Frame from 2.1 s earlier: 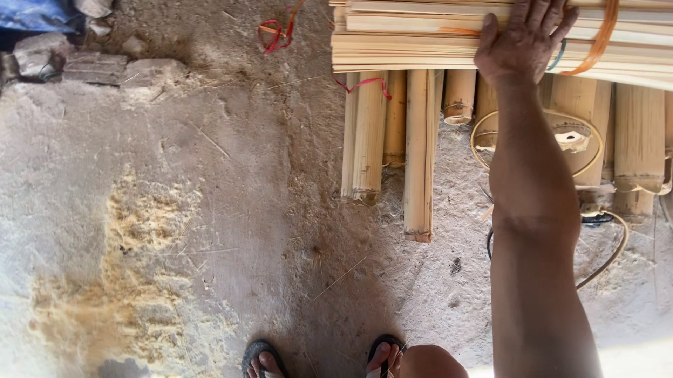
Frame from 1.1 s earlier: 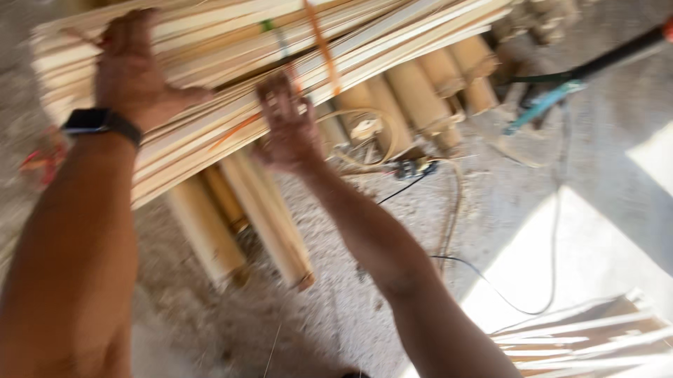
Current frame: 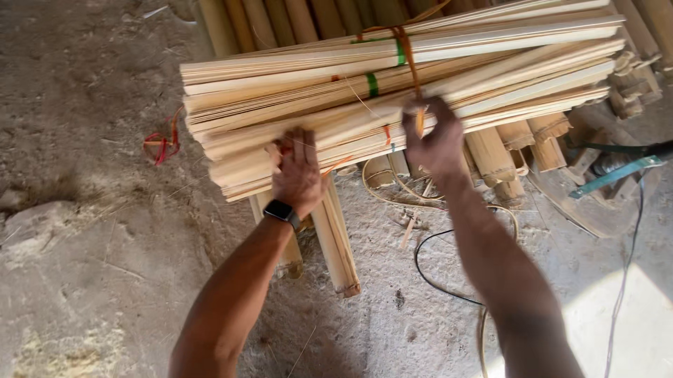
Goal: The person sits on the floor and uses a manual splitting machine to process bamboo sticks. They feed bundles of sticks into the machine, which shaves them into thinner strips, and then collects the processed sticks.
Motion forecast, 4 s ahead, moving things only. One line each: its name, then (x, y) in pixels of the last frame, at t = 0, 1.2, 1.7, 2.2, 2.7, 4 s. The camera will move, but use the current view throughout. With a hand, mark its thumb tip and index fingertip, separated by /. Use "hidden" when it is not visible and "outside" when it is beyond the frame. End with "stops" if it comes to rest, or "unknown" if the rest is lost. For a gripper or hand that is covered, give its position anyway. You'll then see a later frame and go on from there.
bamboo strip bundle with orange tie: (394, 110) (379, 98) (373, 96) (368, 95) (368, 99) (374, 108)
stack of bamboo strip bundles: (400, 94) (396, 121) (395, 116) (391, 116) (391, 122) (391, 132)
long orange plastic strap: (416, 89) (412, 101) (410, 95) (408, 97) (403, 97) (395, 147)
left hand: (327, 177)/(305, 129) (344, 162)/(308, 85) (340, 149)/(303, 85) (337, 151)/(300, 86) (337, 153)/(302, 88) (339, 169)/(303, 97)
right hand: (406, 118)/(412, 101) (431, 110)/(439, 79) (429, 74)/(423, 72) (418, 63)/(425, 52) (454, 40)/(449, 48) (369, 249)/(365, 267)

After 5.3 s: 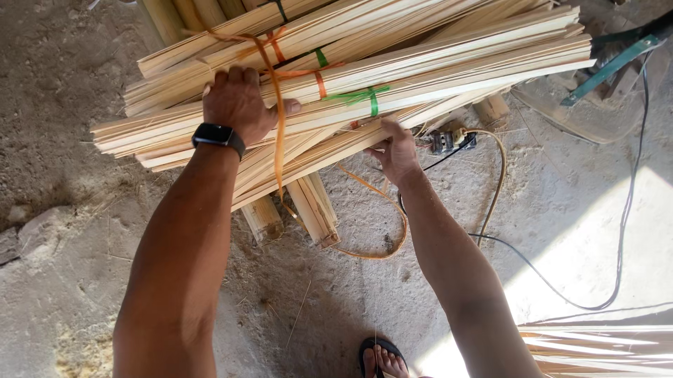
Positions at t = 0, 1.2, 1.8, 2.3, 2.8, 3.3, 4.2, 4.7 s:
bamboo strip bundle with orange tie: (326, 85) (293, 96) (21, 325) outside outside outside outside outside
bamboo strip bunch with green ties: (405, 118) (395, 86) (162, 225) (147, 341) stops
stack of bamboo strip bundles: (342, 63) (319, 56) stops
long orange plastic strap: (280, 173) (280, 173) (280, 173) (280, 173) (103, 208) hidden hidden (145, 344)
short orange plastic tie: (320, 84) (293, 96) outside outside outside outside outside outside
left hand: (301, 107)/(251, 75) (270, 145)/(230, 128) (121, 364)/(83, 365) outside outside outside outside outside
right hand: (383, 118)/(376, 119) (386, 78)/(382, 76) (187, 199)/(180, 167) (188, 312)/(178, 272) (210, 159)/(212, 149) (248, 131)/(199, 99) outside outside

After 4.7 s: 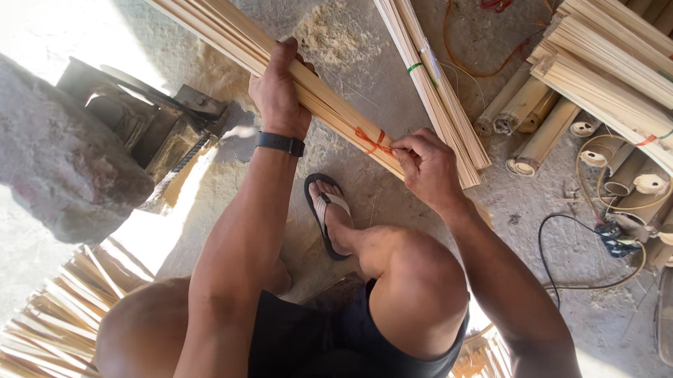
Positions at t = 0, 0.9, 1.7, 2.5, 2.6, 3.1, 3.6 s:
bamboo strip bundle with orange tie: (310, 92) (306, 101) (297, 127) (404, 165) (400, 158) (289, 101) (306, 108)
short orange plastic tie: (376, 143) (392, 164) (386, 195) (470, 219) (476, 210) (524, 193) hidden
left hand: (291, 43)/(290, 49) (309, 78)/(302, 79) (316, 117)/(318, 118) (397, 134)/(390, 136) (388, 127)/(385, 131) (302, 81)/(302, 85) (315, 89)/(316, 89)
right hand: (396, 153)/(398, 145) (450, 167)/(447, 172) (394, 208)/(401, 205) (451, 251)/(457, 255) (472, 239)/(476, 240) (589, 250)/(582, 234) unknown

